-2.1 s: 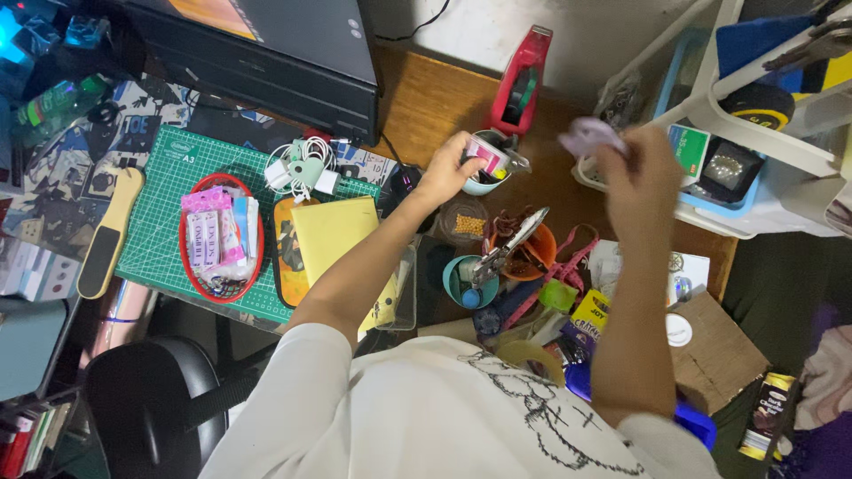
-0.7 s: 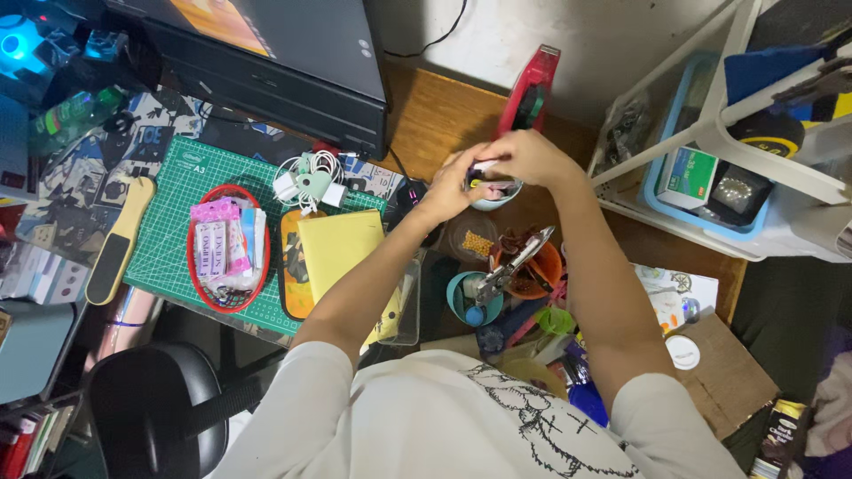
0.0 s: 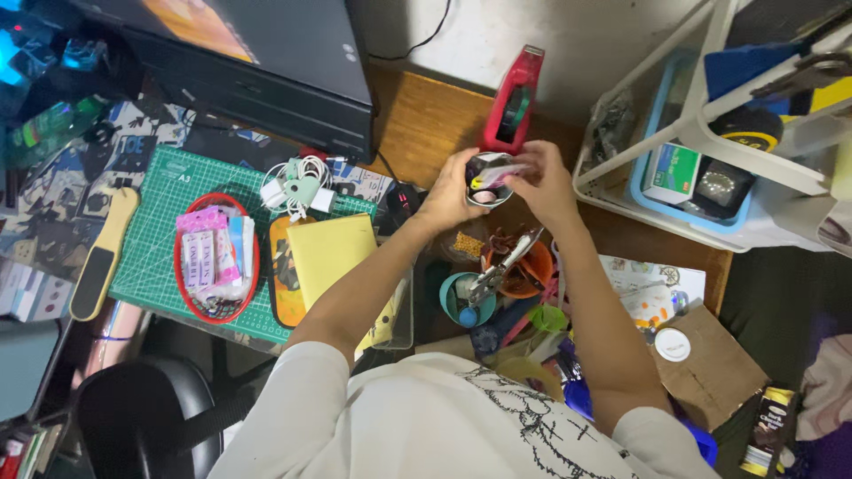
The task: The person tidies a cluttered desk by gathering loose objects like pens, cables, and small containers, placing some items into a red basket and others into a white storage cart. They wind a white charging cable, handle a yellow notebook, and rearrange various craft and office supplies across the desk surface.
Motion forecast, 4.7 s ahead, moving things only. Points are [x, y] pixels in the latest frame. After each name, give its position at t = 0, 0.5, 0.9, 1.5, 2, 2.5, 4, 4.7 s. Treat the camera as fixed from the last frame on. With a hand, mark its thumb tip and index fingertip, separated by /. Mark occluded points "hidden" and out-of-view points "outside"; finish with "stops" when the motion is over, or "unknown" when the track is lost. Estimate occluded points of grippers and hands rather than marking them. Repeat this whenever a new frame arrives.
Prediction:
light blue pen cup with stationery: [487, 182] [574, 154] [563, 151] [556, 81] [566, 110] stops
metal plier-like tool: [503, 266] [503, 266] [503, 266] [503, 266] [497, 265] [510, 272] [566, 267] [571, 265]
left hand: [489, 213]/[477, 148] [566, 178]/[558, 126] [537, 164]/[542, 119] [479, 195]/[485, 173] [470, 277]/[479, 249] [493, 309]/[489, 290] [508, 285]/[507, 279] [499, 280]/[506, 273]
right hand: [508, 181]/[526, 152] [580, 172]/[584, 159] [560, 172]/[566, 159] [561, 92]/[574, 80] [541, 259]/[536, 235] [492, 306]/[508, 262] [557, 290]/[557, 268] [522, 311]/[507, 290]

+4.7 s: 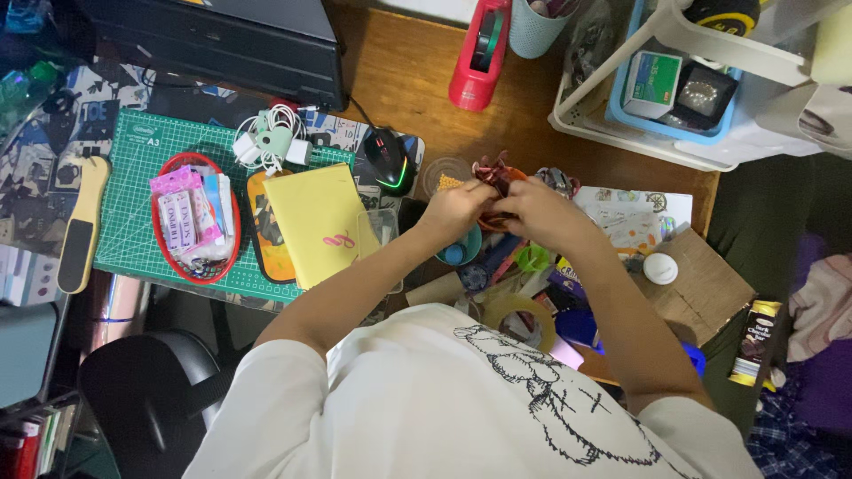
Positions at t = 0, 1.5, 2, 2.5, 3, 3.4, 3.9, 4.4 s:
metal plier-like tool: [555, 185] [579, 159] [533, 161] [523, 181] [542, 160] [547, 177] [553, 196] [547, 193]
left hand: [483, 203]/[490, 194] [482, 226]/[478, 212] [480, 226]/[476, 213] [481, 224]/[476, 212] [490, 223]/[479, 215] [494, 236]/[498, 212] [511, 219]/[506, 213] [502, 215]/[500, 211]
right hand: [509, 230]/[492, 211] [568, 187]/[570, 137] [529, 183]/[517, 147] [523, 198]/[511, 168] [564, 183]/[559, 163] [550, 190]/[554, 189] [567, 194]/[562, 188] [540, 172]/[544, 165]

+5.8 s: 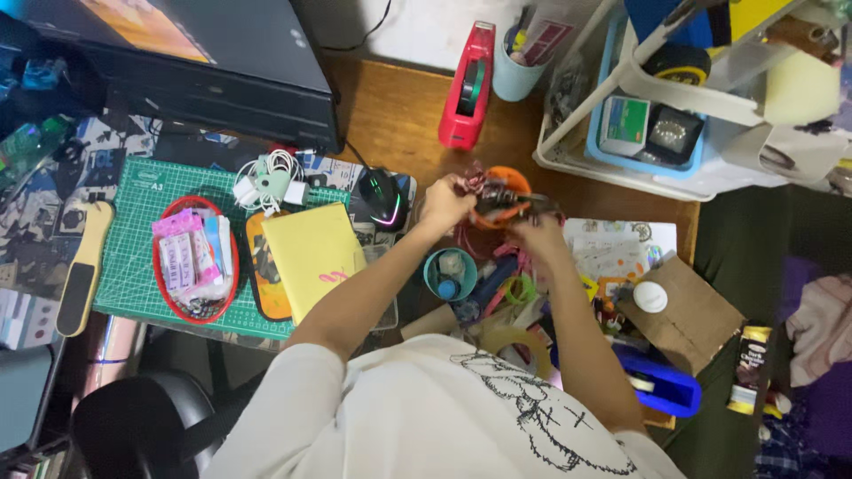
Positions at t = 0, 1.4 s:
metal plier-like tool: [510, 201] [523, 87]
orange plastic cup: [501, 197] [513, 94]
left hand: [472, 195]/[467, 187] [452, 209]/[468, 189]
right hand: [515, 224]/[516, 208] [481, 211]/[493, 198]

